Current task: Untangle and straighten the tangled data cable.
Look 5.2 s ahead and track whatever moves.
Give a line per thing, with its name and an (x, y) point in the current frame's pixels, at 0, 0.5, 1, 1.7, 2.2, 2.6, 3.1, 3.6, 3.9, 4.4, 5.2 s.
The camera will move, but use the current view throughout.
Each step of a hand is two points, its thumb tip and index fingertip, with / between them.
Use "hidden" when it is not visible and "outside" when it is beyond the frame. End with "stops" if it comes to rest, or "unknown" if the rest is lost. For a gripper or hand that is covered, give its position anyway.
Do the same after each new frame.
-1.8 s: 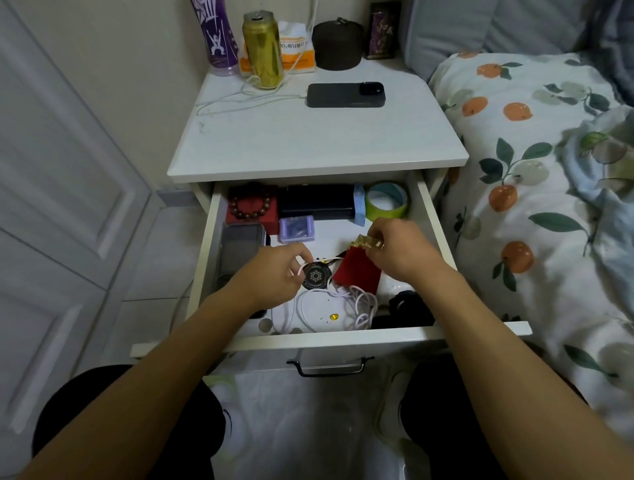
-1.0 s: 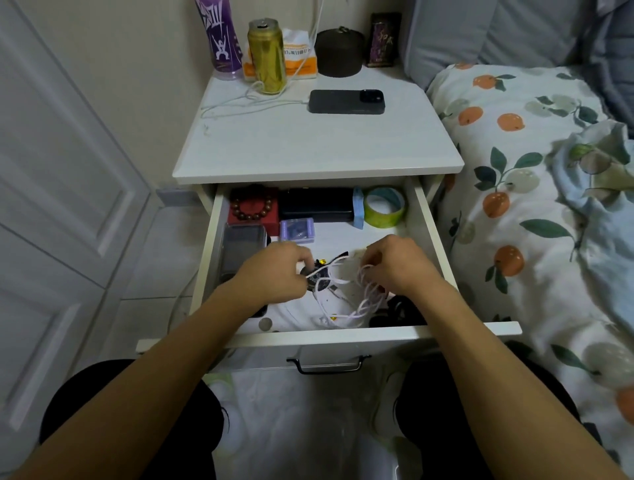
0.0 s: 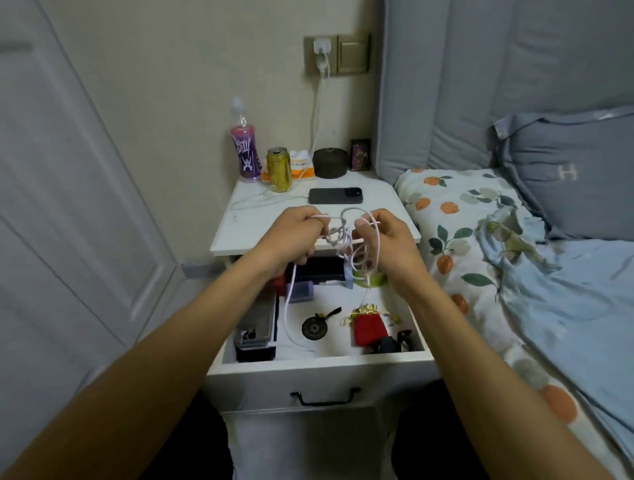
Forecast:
white data cable: (345, 240) (338, 317) (316, 356) (296, 299) (294, 277) (300, 291) (296, 296) (290, 289) (287, 288) (296, 307) (283, 316)
left hand: (321, 220)/(327, 230) (309, 297)/(317, 300) (310, 342)/(306, 330) (279, 283)/(280, 275) (280, 290)/(282, 276) (300, 304)/(300, 272) (288, 292)/(295, 295) (281, 287)/(289, 285) (278, 287)/(287, 285) (293, 306)/(292, 294) (284, 295)/(281, 300)
right hand: (359, 220)/(357, 229) (353, 287)/(353, 295) (321, 322)/(322, 328) (305, 310)/(310, 294) (314, 295)/(316, 284) (318, 284)/(317, 289) (325, 284)/(326, 293) (316, 290)/(334, 274) (299, 321)/(300, 318) (313, 306)/(307, 306) (323, 292)/(319, 292)

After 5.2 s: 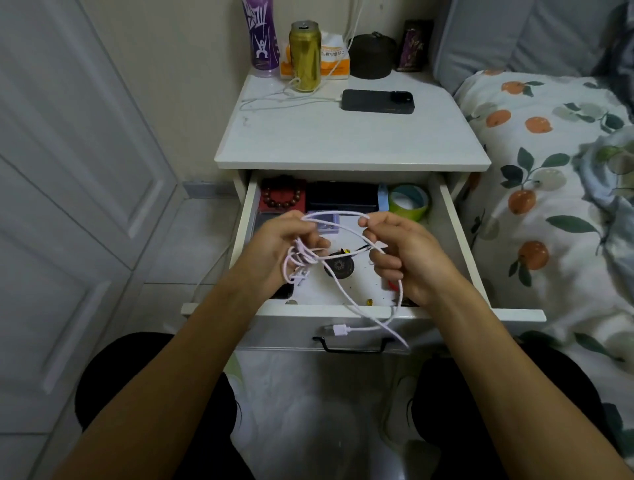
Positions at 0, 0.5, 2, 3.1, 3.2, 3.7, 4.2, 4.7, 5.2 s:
white data cable: (312, 253) (307, 255) (336, 260) (335, 241) (335, 241) (339, 247) (346, 236) (331, 246) (338, 253)
left hand: (313, 227)/(311, 233) (297, 218)/(297, 237) (302, 212)/(301, 224) (344, 241)/(330, 233) (346, 242)/(329, 235) (335, 229)/(343, 237) (336, 218)/(340, 221) (312, 221)/(315, 217) (327, 235)/(351, 213)
right hand: (366, 228)/(362, 227) (361, 225)/(376, 235) (390, 192)/(392, 218) (343, 245)/(336, 234) (344, 245)/(340, 238) (344, 236)/(346, 233) (360, 220)/(363, 229) (353, 232)/(356, 242) (346, 238)/(351, 247)

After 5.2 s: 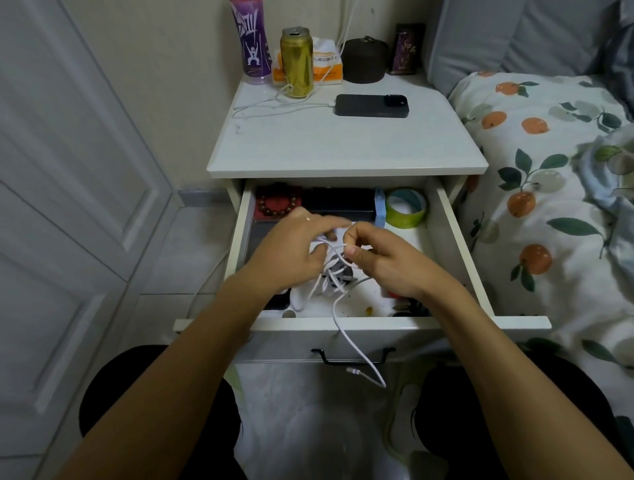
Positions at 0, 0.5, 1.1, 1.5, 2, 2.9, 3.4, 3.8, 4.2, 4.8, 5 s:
white data cable: (335, 262) (346, 272) (360, 273) (358, 265) (349, 277) (365, 260) (358, 262) (358, 268) (354, 267) (354, 283) (352, 282)
left hand: (323, 244)/(347, 221) (329, 244)/(344, 244) (297, 226)/(307, 235) (311, 246)/(322, 231) (327, 221)/(330, 233) (321, 219)/(333, 215) (346, 231)/(346, 228) (350, 257)/(348, 262) (345, 247)/(351, 246) (337, 263)/(345, 259) (338, 265)/(340, 261)
right hand: (343, 247)/(349, 257) (358, 236)/(364, 245) (361, 235)/(364, 244) (368, 227)/(368, 236) (364, 234)/(366, 240) (371, 255)/(361, 242) (367, 236)/(363, 232) (361, 237)/(357, 234) (362, 243)/(355, 237) (342, 250)/(350, 264) (338, 257)/(360, 268)

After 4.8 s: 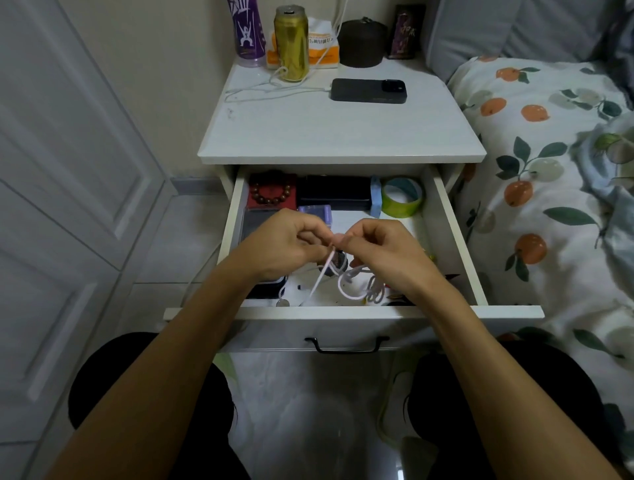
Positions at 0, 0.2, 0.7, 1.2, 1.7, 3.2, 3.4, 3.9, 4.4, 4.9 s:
white data cable: (347, 272) (345, 271) (328, 254) (311, 237) (310, 274) (315, 276) (312, 268) (330, 276) (343, 228) (350, 231)
left hand: (330, 252)/(339, 248) (331, 254)/(334, 249) (287, 220)/(315, 214) (268, 234)/(275, 222) (284, 238)/(303, 224) (273, 223)/(285, 228) (264, 205)/(278, 212) (265, 214)/(273, 219) (293, 197)/(304, 197) (324, 216)/(335, 237)
right hand: (335, 239)/(343, 253) (331, 246)/(353, 258) (341, 224)/(353, 243) (358, 213)/(359, 238) (329, 237)/(339, 236) (363, 231)/(362, 226) (331, 258)/(325, 252) (332, 257)/(336, 261) (358, 209)/(353, 205) (370, 205)/(365, 189)

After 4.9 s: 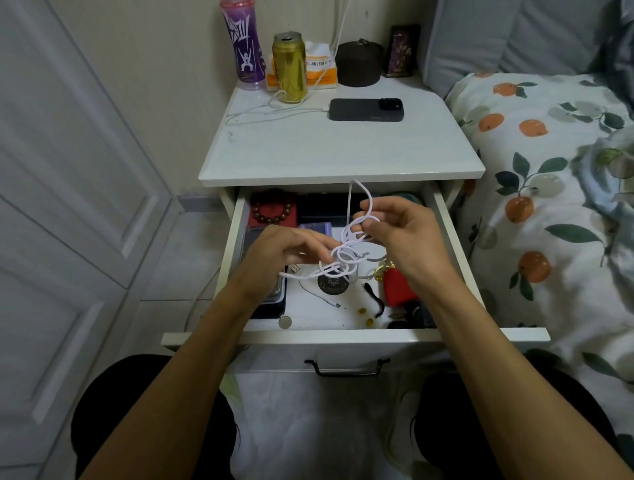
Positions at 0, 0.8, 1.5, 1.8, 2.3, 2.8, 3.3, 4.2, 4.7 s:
white data cable: (347, 252) (315, 247) (303, 258) (305, 273) (309, 262) (311, 269) (323, 281) (331, 281) (342, 288)
left hand: (319, 239)/(331, 259) (295, 230)/(303, 240) (271, 233)/(282, 247) (309, 228)/(309, 237) (289, 230)/(290, 238) (281, 224)/(288, 234) (325, 245)/(334, 245) (318, 234)/(324, 249) (298, 247)/(290, 216)
right hand: (367, 225)/(361, 210) (355, 229)/(367, 225) (360, 218)/(370, 235) (348, 236)/(346, 210) (332, 246)/(327, 239) (340, 243)/(338, 247) (341, 234)/(340, 238) (341, 234)/(337, 246) (356, 226)/(348, 235)

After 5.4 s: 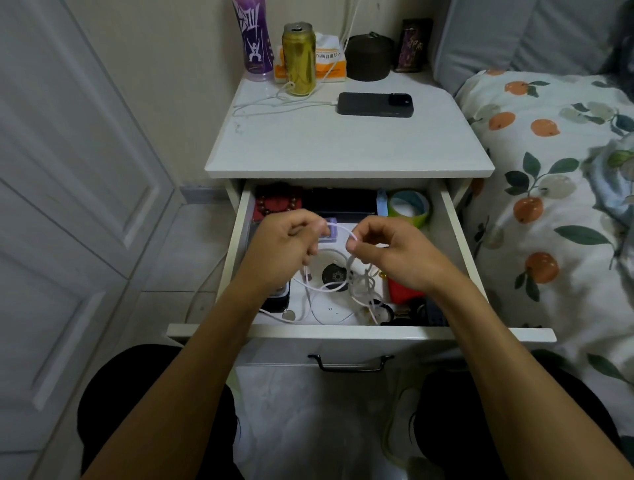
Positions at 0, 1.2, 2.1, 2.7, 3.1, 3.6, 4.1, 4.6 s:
white data cable: (342, 277) (338, 271) (352, 264) (349, 272) (315, 254) (316, 254) (325, 264) (334, 279)
left hand: (317, 221)/(329, 233) (333, 232)/(341, 234) (328, 236)/(334, 248) (329, 237)/(332, 249) (267, 215)/(273, 219) (280, 206)/(283, 216) (273, 225)/(279, 236) (293, 227)/(300, 238)
right hand: (348, 245)/(351, 248) (351, 252)/(360, 246) (369, 215)/(360, 230) (366, 231)/(346, 241) (350, 236)/(346, 252) (324, 241)/(321, 249) (358, 221)/(355, 235) (356, 228)/(359, 248)

